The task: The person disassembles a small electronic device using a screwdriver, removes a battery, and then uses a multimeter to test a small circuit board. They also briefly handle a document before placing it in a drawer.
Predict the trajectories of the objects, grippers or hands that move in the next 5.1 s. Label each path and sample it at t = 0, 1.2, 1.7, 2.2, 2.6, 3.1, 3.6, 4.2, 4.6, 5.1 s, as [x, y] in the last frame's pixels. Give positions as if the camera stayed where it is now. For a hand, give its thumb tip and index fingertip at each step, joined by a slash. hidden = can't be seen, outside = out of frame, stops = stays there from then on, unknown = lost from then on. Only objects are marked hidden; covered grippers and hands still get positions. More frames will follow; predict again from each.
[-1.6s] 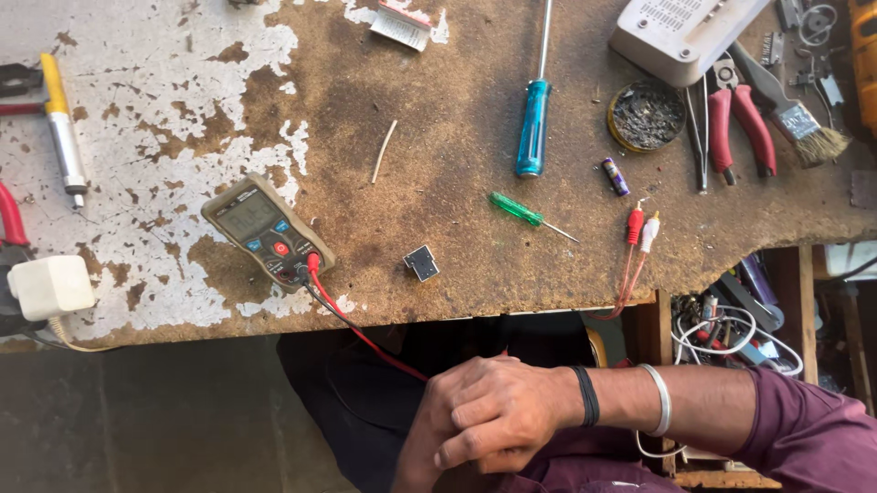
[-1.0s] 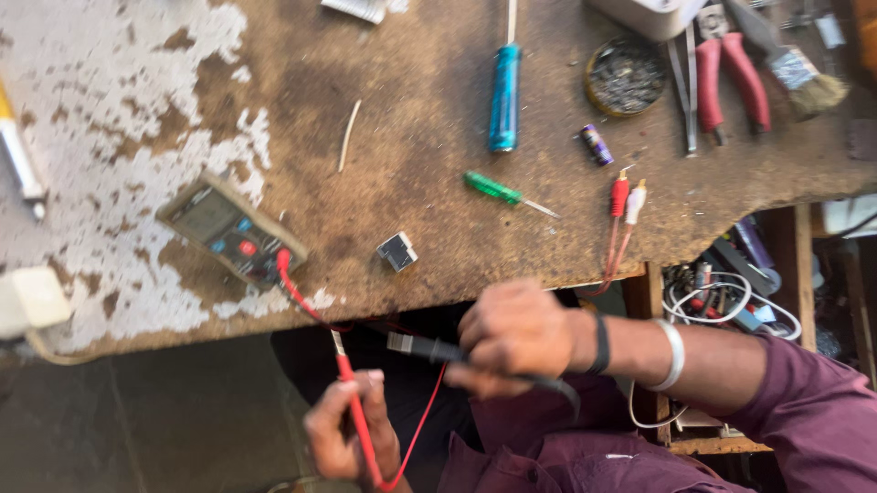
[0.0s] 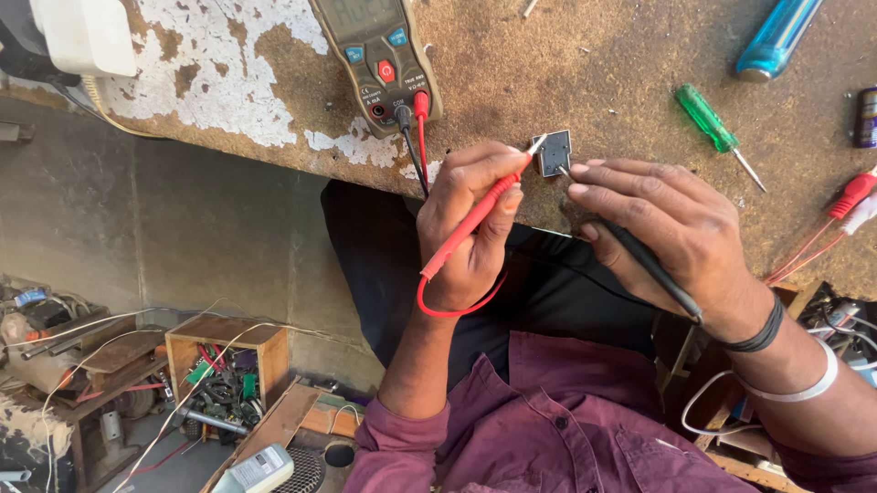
red multimeter probe: [473, 220] [488, 252] [488, 254] [488, 244] [495, 244] [496, 236] [483, 235] [489, 237] [498, 241] [503, 246]
black multimeter probe: [641, 255] [628, 261] [631, 263] hidden hidden hidden [816, 223] [677, 217] [653, 224] [634, 240]
left hand: [519, 187]/[515, 162] [533, 200]/[529, 186] [535, 204]/[532, 189] [532, 198]/[529, 183] [546, 195]/[544, 179] [544, 192]/[538, 179] [532, 195]/[528, 178] [530, 188]/[525, 169] [536, 190]/[529, 173] [539, 192]/[532, 175]
right hand: [584, 223]/[578, 192] [586, 220]/[562, 185] [584, 221]/[569, 189] outside outside outside [719, 186]/[725, 149] [601, 187]/[604, 164] [590, 197]/[594, 174] [581, 202]/[585, 181]

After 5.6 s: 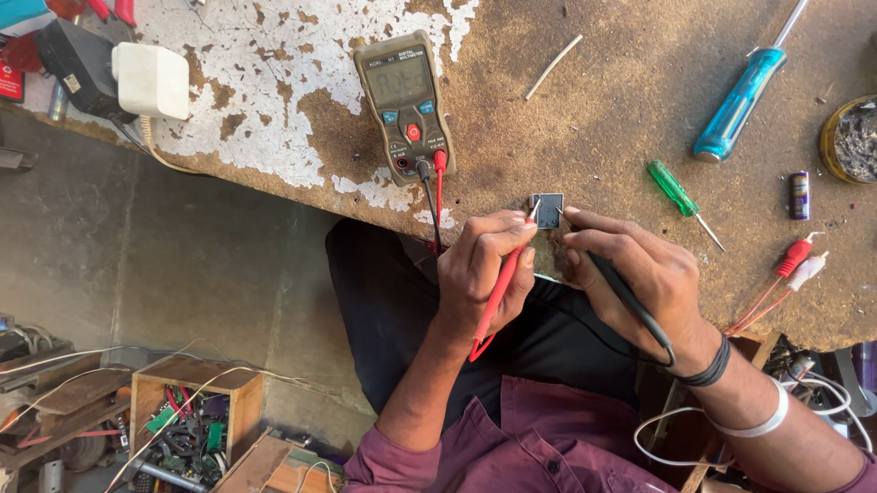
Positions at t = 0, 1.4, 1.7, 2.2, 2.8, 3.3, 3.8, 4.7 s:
black multimeter probe: [622, 289] [617, 274] [619, 276] [618, 278] [633, 276] [636, 275] [639, 275] [650, 271]
small black and silver square component: [547, 211] [551, 203] [554, 204] [556, 206] [563, 194] stops
left hand: [533, 242]/[528, 227] [535, 230]/[529, 209] [536, 236]/[533, 212] [536, 237]/[535, 213] [538, 235]/[535, 212] [537, 236]/[533, 213] [540, 238]/[534, 216] [540, 239]/[538, 219]
right hand: [571, 255]/[575, 240] [571, 242]/[594, 224] [574, 239]/[593, 225] [575, 239]/[592, 227] [583, 235]/[606, 219] [580, 237]/[599, 223] [586, 239]/[597, 224] [593, 232]/[604, 219]

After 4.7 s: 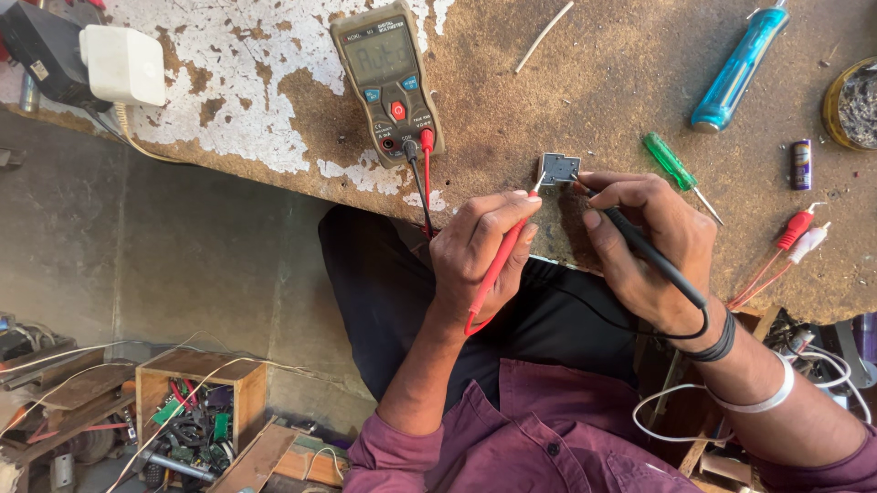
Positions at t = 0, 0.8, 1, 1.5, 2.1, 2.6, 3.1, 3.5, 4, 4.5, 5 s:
red multimeter probe: [499, 260] [500, 263] [500, 264] [496, 262] [487, 244] [502, 251] [512, 261] [519, 260] [521, 262] [518, 259] [506, 261]
black multimeter probe: [648, 251] [641, 253] [641, 253] [667, 242] [605, 236] [631, 253] [635, 280] [647, 277] [641, 277] [632, 281] [645, 255]
small black and silver square component: [559, 168] [559, 168] [559, 168] [559, 168] [555, 169] [557, 221] [583, 224] [588, 226] [581, 229] [580, 229] [587, 198]
left hand: [535, 221]/[532, 200] [535, 225]/[533, 204] [535, 224]/[532, 204] [534, 222]/[528, 201] [512, 206]/[513, 188] [551, 245]/[537, 207] [556, 241]/[555, 199] [579, 249]/[563, 194] [576, 252]/[572, 192] [564, 234]/[567, 190] [544, 227]/[524, 169]
right hand: [589, 213]/[601, 198] [586, 216]/[597, 202] [584, 217]/[598, 202] [616, 211]/[628, 177] [563, 216]/[577, 182] [565, 221]/[604, 212] [562, 257]/[608, 231] [579, 241]/[613, 223] [582, 237]/[619, 236] [567, 259]/[610, 237] [592, 213]/[619, 202]

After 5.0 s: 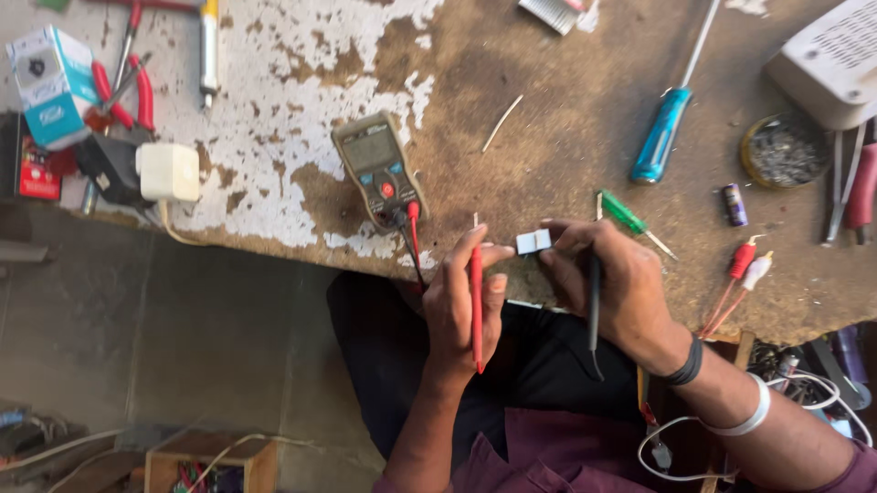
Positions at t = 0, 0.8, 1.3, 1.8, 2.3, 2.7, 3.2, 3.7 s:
red multimeter probe: [477, 301] [477, 315] [493, 329] [489, 330] stops
black multimeter probe: [595, 288] [598, 278] [591, 281] [635, 255] [656, 249] [650, 244] [654, 249] [622, 291]
left hand: [504, 269]/[483, 225] [519, 287]/[511, 263] [527, 295]/[521, 273] [520, 290]/[515, 275] stops
right hand: [547, 256]/[566, 245] [556, 258]/[563, 224] [548, 259]/[556, 230] [647, 243]/[572, 211] [590, 260]/[585, 248] [584, 255]/[577, 246] [584, 247]/[569, 249] [562, 274]/[562, 260]

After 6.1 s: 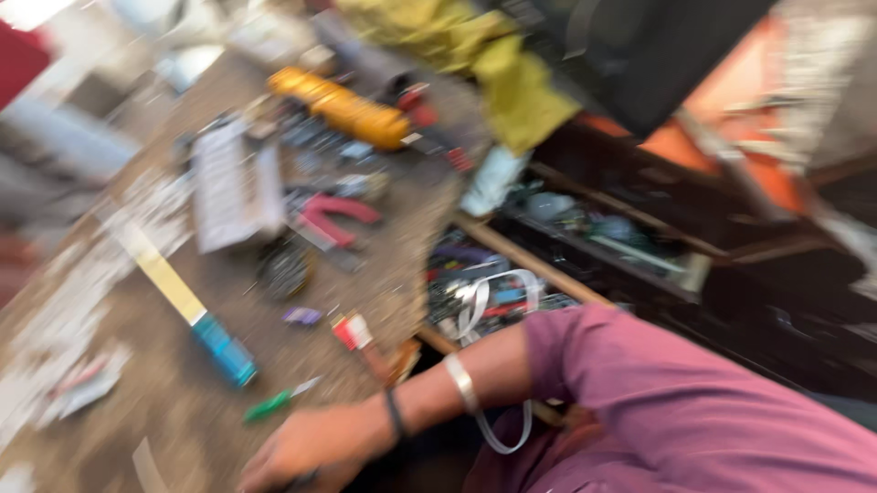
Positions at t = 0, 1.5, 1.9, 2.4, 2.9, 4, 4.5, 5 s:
right hand: outside/[267, 489] outside outside outside outside outside outside outside

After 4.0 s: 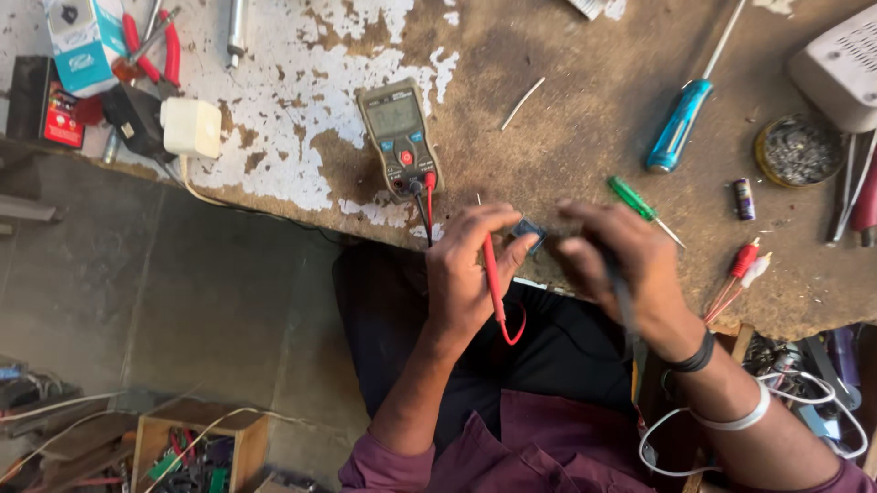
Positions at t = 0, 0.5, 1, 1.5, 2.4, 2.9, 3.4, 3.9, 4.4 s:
red multimeter probe: [492, 274] [469, 278] [481, 284] [484, 289] [471, 294] [478, 298] stops
black multimeter probe: [619, 290] [610, 273] [624, 270] [615, 276] [583, 294] stops
small black and silver square component: [529, 234] [521, 232] [521, 232] [515, 235] [508, 233] stops
left hand: [527, 235]/[514, 216] [496, 238]/[478, 214] [501, 249]/[489, 226] [507, 252]/[494, 231] [498, 251]/[487, 238] stops
right hand: [573, 247]/[571, 216] [562, 258]/[571, 233] [565, 249]/[573, 239] [558, 261]/[563, 248] [536, 274]/[545, 257] stops

